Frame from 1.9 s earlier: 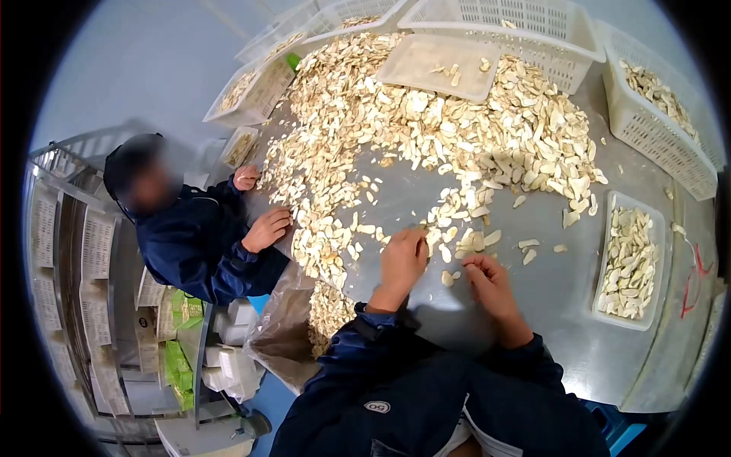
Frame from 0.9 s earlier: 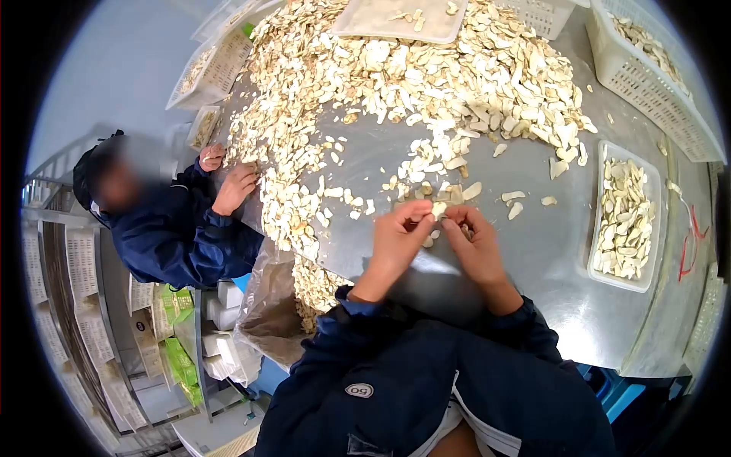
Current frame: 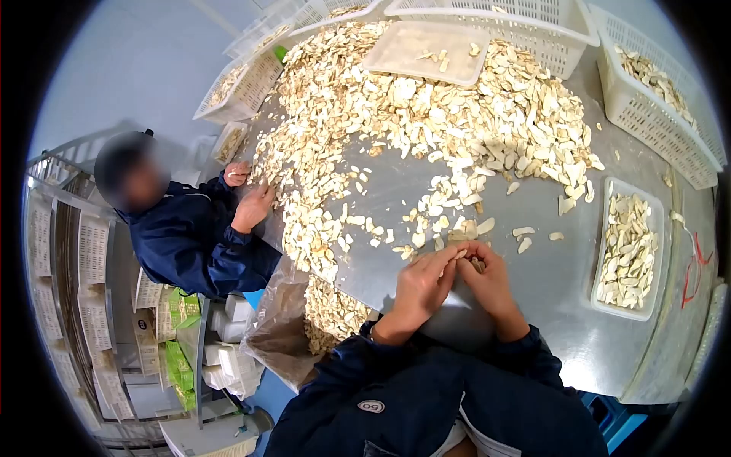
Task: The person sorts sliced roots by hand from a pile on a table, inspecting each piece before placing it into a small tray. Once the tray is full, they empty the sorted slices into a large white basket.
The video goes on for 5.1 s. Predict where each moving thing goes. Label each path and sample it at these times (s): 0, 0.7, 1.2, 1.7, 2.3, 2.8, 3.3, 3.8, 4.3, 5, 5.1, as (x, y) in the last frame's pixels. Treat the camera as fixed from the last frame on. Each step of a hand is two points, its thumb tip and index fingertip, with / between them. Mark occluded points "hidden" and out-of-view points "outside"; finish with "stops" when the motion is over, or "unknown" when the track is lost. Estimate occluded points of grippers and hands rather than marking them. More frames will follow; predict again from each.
handful of pale root slices: (474, 263) (468, 263) (458, 263) (467, 269) (482, 266) (491, 258) (487, 263) (486, 261) (491, 258) (490, 270) (489, 270)
left hand: (453, 263)/(457, 248) (442, 259)/(440, 243) (441, 260)/(441, 248) (435, 256)/(436, 245) (419, 245)/(415, 228) (400, 248)/(396, 239) (449, 252)/(448, 243) (452, 229)/(450, 225) (455, 231)/(455, 219) (442, 239)/(437, 231) (438, 233)/(436, 228)
right hand: (461, 260)/(456, 252) (459, 263)/(453, 251) (465, 252)/(449, 249) (477, 245)/(453, 246) (481, 243)/(475, 245) (493, 237)/(487, 234) (486, 241)/(479, 240) (487, 238)/(479, 231) (493, 237)/(488, 233) (487, 241)/(482, 238) (487, 242)/(481, 240)

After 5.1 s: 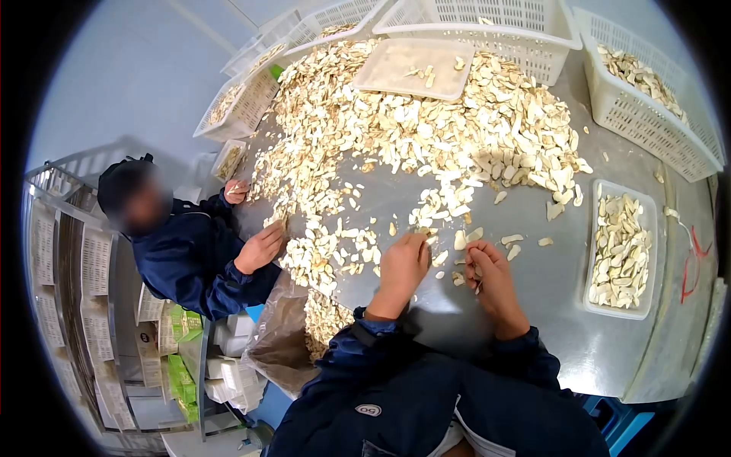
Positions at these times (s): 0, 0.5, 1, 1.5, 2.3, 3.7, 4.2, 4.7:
handful of pale root slices: (476, 278) (472, 264) (482, 274) (468, 276) (483, 273) (572, 247) (567, 250) (547, 246)
left hand: (427, 244)/(424, 239) (447, 254)/(450, 251) (444, 261)/(443, 251) (438, 253)/(439, 246) (437, 238)/(437, 232) (540, 268)/(548, 245) (474, 249)/(474, 243) (423, 227)/(421, 214)
right hand: (473, 251)/(468, 249) (464, 255)/(460, 250) (482, 244)/(476, 241) (464, 252)/(456, 250) (482, 247)/(475, 242) (587, 226)/(583, 222) (584, 226)/(579, 220) (560, 223)/(553, 217)

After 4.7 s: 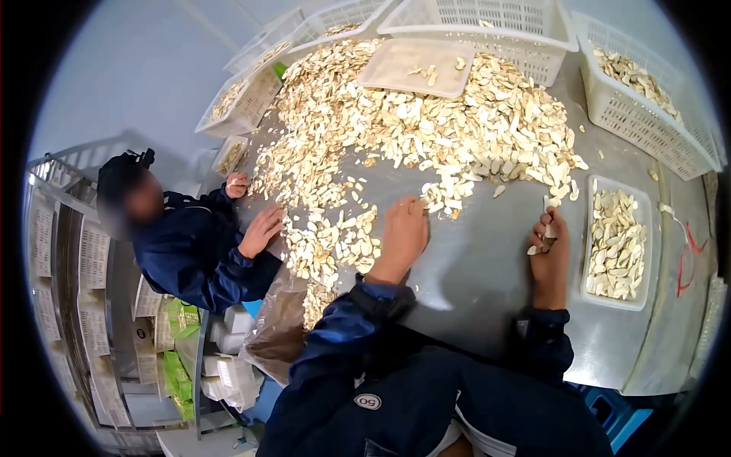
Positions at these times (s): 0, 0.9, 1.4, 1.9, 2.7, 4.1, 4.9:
handful of pale root slices: (545, 235) (534, 238) (513, 247) (499, 247) (501, 249) (497, 251) (496, 252)
left hand: (425, 217)/(423, 205) (448, 218)/(445, 211) (466, 221)/(463, 222) (467, 225)/(467, 222) (460, 234)/(461, 218) (413, 237)/(415, 225) (433, 223)/(431, 217)
right hand: (557, 213)/(550, 208) (543, 215)/(535, 210) (515, 222)/(507, 219) (485, 238)/(479, 234) (497, 229)/(491, 228) stops

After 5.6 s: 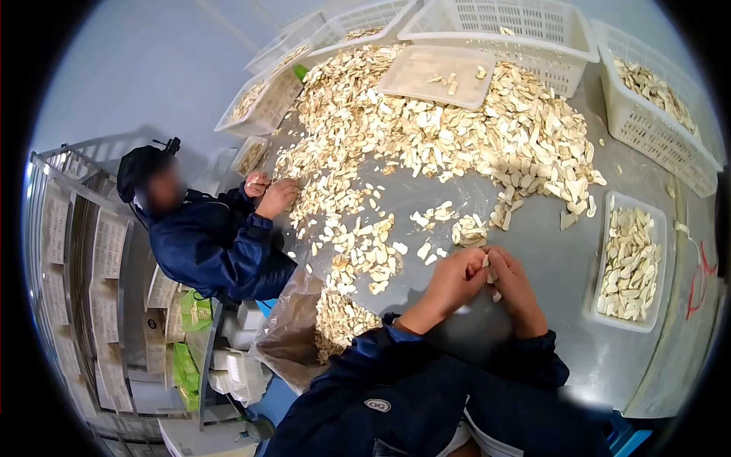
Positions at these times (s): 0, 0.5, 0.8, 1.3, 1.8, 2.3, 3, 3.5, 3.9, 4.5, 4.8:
handful of pale root slices: (491, 276) (493, 276) (500, 274) (500, 272) (501, 270) (504, 269) (508, 268) (503, 269) stops
left hand: (488, 267)/(483, 264) (481, 285)/(473, 283) (424, 253)/(420, 253) (449, 278)/(451, 268) (419, 258)/(420, 246) (429, 258)/(425, 248) (460, 243)/(461, 236) (453, 245)/(451, 237) (445, 240)/(443, 239) (436, 243)/(420, 260) (427, 240)/(415, 259)
right hand: (491, 251)/(479, 254) (489, 258)/(483, 256) (499, 250)/(494, 252) stops

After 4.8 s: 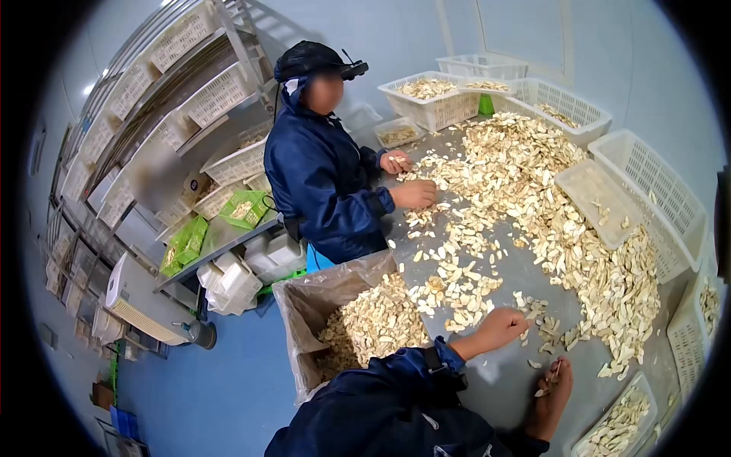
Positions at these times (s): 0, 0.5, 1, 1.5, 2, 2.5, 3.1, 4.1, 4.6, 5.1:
left hand: (531, 322)/(510, 328) (531, 343)/(522, 341) (538, 383)/(543, 378) (500, 327)/(502, 321) (515, 327)/(521, 311) (523, 300)/(523, 294) (476, 313)/(474, 303) (469, 299)/(470, 285) (513, 370)/(517, 374) (469, 297)/(469, 299)
right hand: (566, 362)/(562, 360) (566, 362)/(562, 359) (579, 364)/(572, 363) (576, 363)/(570, 361) (574, 363)/(569, 361) (573, 363)/(568, 361) (569, 362)/(566, 359) (634, 394)/(630, 390) (642, 425)/(639, 423) (604, 374)/(613, 367)

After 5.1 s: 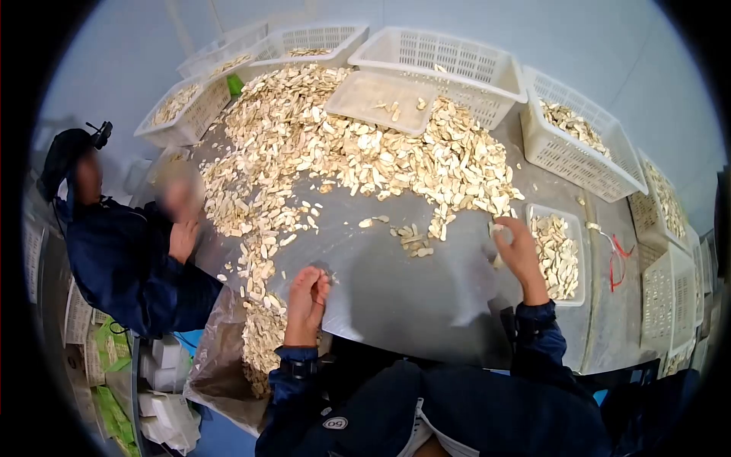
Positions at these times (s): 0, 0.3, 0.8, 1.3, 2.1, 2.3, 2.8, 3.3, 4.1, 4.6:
small white plastic tray: (555, 255) (555, 255) (555, 255) (555, 255) (552, 257) (575, 252) (671, 175) (651, 132) (569, 258) (568, 267)
single pale root slice: (498, 262) (498, 262) (468, 252) (523, 246) hidden hidden hidden hidden hidden hidden
left hand: (315, 271)/(317, 272) (390, 261)/(390, 271) (408, 263)/(413, 271) (410, 265)/(414, 268) (413, 268)/(418, 269) (413, 268)/(419, 268) (412, 268)/(420, 265) (418, 260)/(429, 261) (424, 276)/(432, 276) (420, 274)/(427, 274)
right hand: (497, 235)/(500, 224) (494, 203)/(508, 187) (479, 260)/(479, 249) (494, 260)/(498, 261) (576, 296)/(570, 298) (593, 298)/(589, 298) (673, 198)/(667, 199) (643, 159)/(643, 162) (597, 300)/(593, 302) (558, 210)/(568, 199)

